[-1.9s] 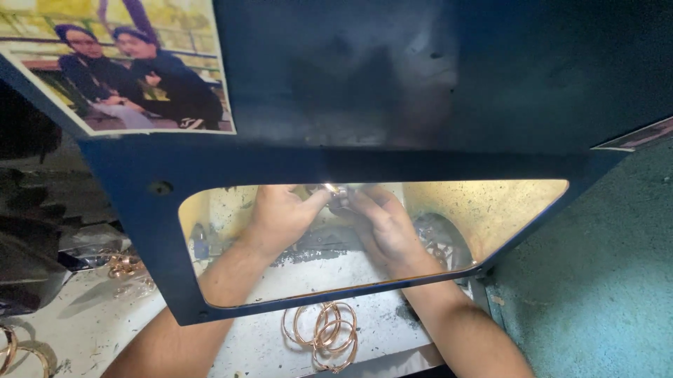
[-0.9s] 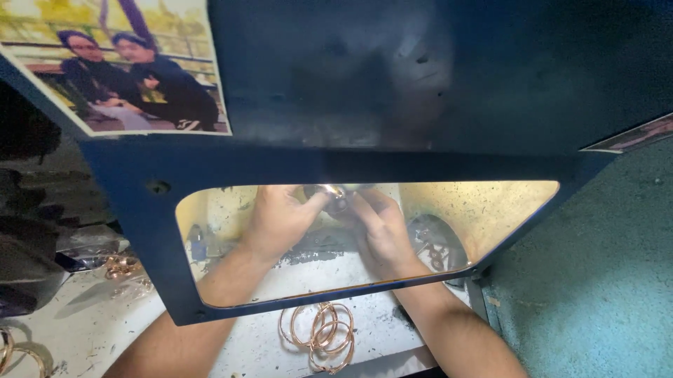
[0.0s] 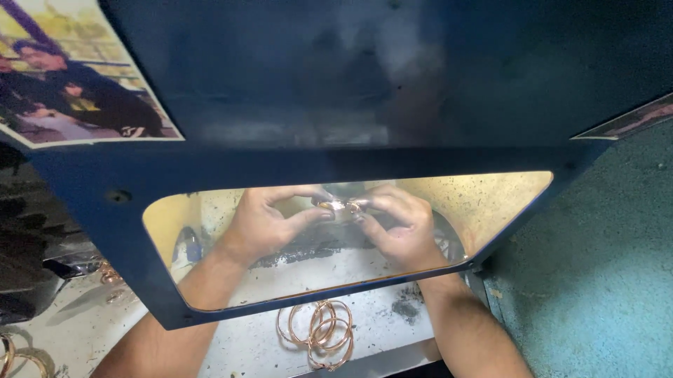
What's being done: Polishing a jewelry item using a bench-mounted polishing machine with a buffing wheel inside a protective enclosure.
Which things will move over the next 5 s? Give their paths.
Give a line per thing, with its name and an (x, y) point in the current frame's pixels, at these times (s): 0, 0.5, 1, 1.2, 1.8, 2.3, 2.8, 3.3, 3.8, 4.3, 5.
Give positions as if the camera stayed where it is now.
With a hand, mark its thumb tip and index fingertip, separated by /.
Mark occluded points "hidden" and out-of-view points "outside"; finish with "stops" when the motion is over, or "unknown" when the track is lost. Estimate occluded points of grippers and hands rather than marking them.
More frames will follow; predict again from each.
rose-gold bangle: (340, 208) (340, 205) (333, 196) (327, 196) (329, 196) (326, 198) (335, 201) (334, 198) (326, 194) (319, 197) (326, 199)
left hand: (330, 215)/(331, 202) (329, 216)/(327, 200) (331, 205)/(324, 192) (322, 187)/(317, 180) (337, 203)/(328, 178) (327, 210)/(324, 173) (327, 213)/(330, 183) (326, 205)/(330, 189) (324, 190)/(323, 182) (315, 174)/(315, 170) (315, 190)/(319, 181)
right hand: (354, 210)/(352, 202) (353, 208)/(350, 201) (345, 198)/(345, 188) (337, 187)/(335, 189) (339, 196)/(343, 195) (333, 200)/(339, 193) (342, 197)/(349, 194) (345, 198)/(349, 192) (339, 195)/(330, 189) (336, 192)/(331, 193) (345, 189)/(337, 191)

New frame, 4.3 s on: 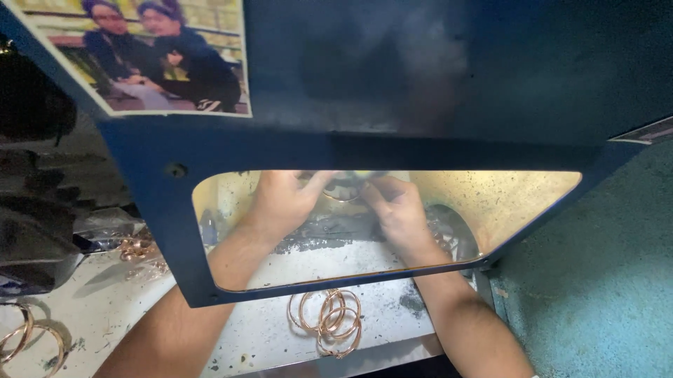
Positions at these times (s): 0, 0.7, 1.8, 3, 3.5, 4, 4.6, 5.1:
rose-gold bangle: (341, 187) (346, 189) (342, 186) (341, 184) (360, 189) (349, 186) (360, 181) (355, 184)
left hand: (340, 163)/(340, 159) (338, 180)/(342, 170) (328, 167)/(332, 164) (336, 177)/(342, 170) (347, 191)/(353, 177) (335, 181)/(342, 170) (347, 189)/(351, 174) (341, 189)/(347, 174)
right hand: (356, 183)/(350, 184) (365, 180)/(357, 181) (361, 182)/(355, 186) (360, 177)/(351, 182) (376, 187)/(372, 182) (365, 180)/(357, 185) (377, 184)/(369, 181) (370, 183)/(363, 181)

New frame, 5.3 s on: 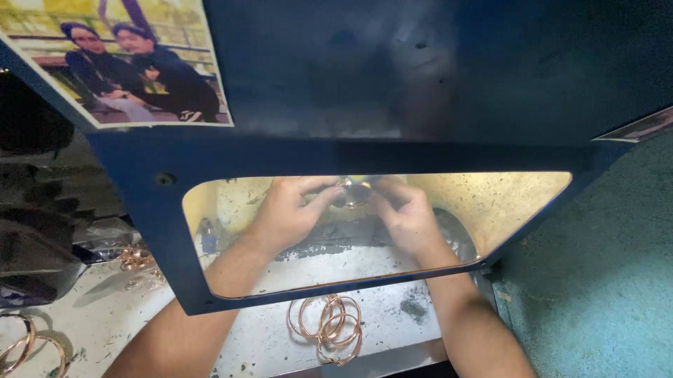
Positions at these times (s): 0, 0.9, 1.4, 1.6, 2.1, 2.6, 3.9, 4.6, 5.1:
left hand: (344, 194)/(350, 185) (336, 192)/(341, 183) (336, 195)/(341, 177) (338, 195)/(342, 178) (334, 186)/(338, 175) (333, 184)/(337, 176) (335, 186)/(339, 178) (344, 192)/(350, 180) (334, 186)/(341, 177)

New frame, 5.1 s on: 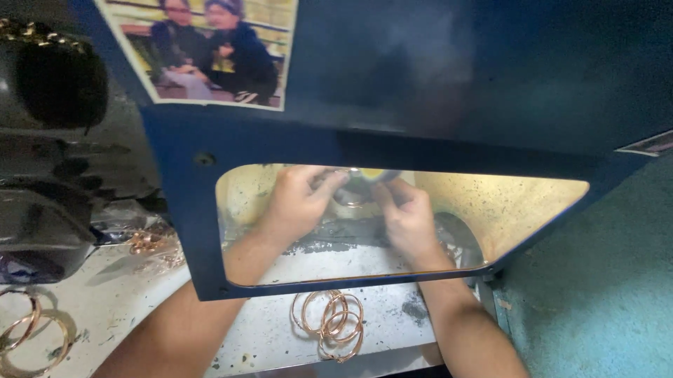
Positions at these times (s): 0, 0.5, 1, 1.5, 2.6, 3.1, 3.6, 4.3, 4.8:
left hand: (346, 184)/(354, 176) (351, 184)/(364, 179) (353, 187)/(360, 176) (353, 194)/(363, 179) (350, 181)/(354, 173) (355, 178)/(357, 173) (346, 184)/(352, 172) (346, 190)/(353, 175) (357, 193)/(362, 184)
right hand: (372, 184)/(359, 184) (380, 189)/(370, 188) (380, 189)/(375, 185) (376, 189)/(368, 192) (373, 191)/(369, 184) (366, 190)/(356, 183) (365, 188)/(357, 181) (368, 185)/(360, 185) (376, 189)/(370, 186)

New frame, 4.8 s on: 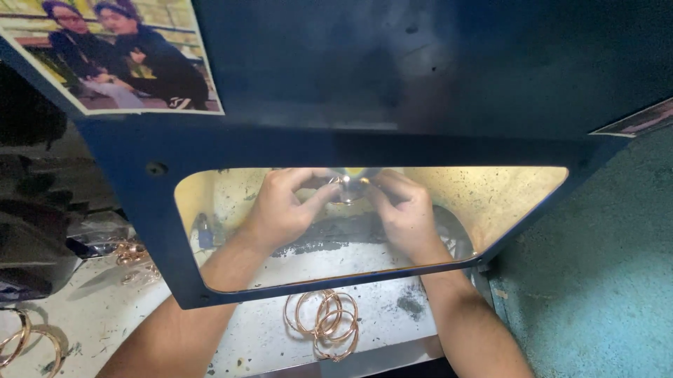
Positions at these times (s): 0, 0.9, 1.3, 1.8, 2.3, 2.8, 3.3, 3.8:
rose-gold bangle: (349, 189) (334, 205) (330, 209) (330, 212) (327, 200) (328, 221) (329, 224) (331, 191)
left hand: (341, 190)/(345, 180) (336, 206)/(344, 187) (339, 207)/(345, 184) (345, 215)/(354, 191) (340, 206)/(346, 179) (345, 212)/(350, 181) (347, 212)/(348, 182) (337, 192)/(335, 179)
right hand: (361, 185)/(354, 183) (356, 206)/(350, 189) (350, 209)/(346, 189) (343, 220)/(343, 192) (354, 209)/(353, 188) (341, 220)/(347, 210) (337, 223)/(352, 222) (345, 204)/(344, 195)

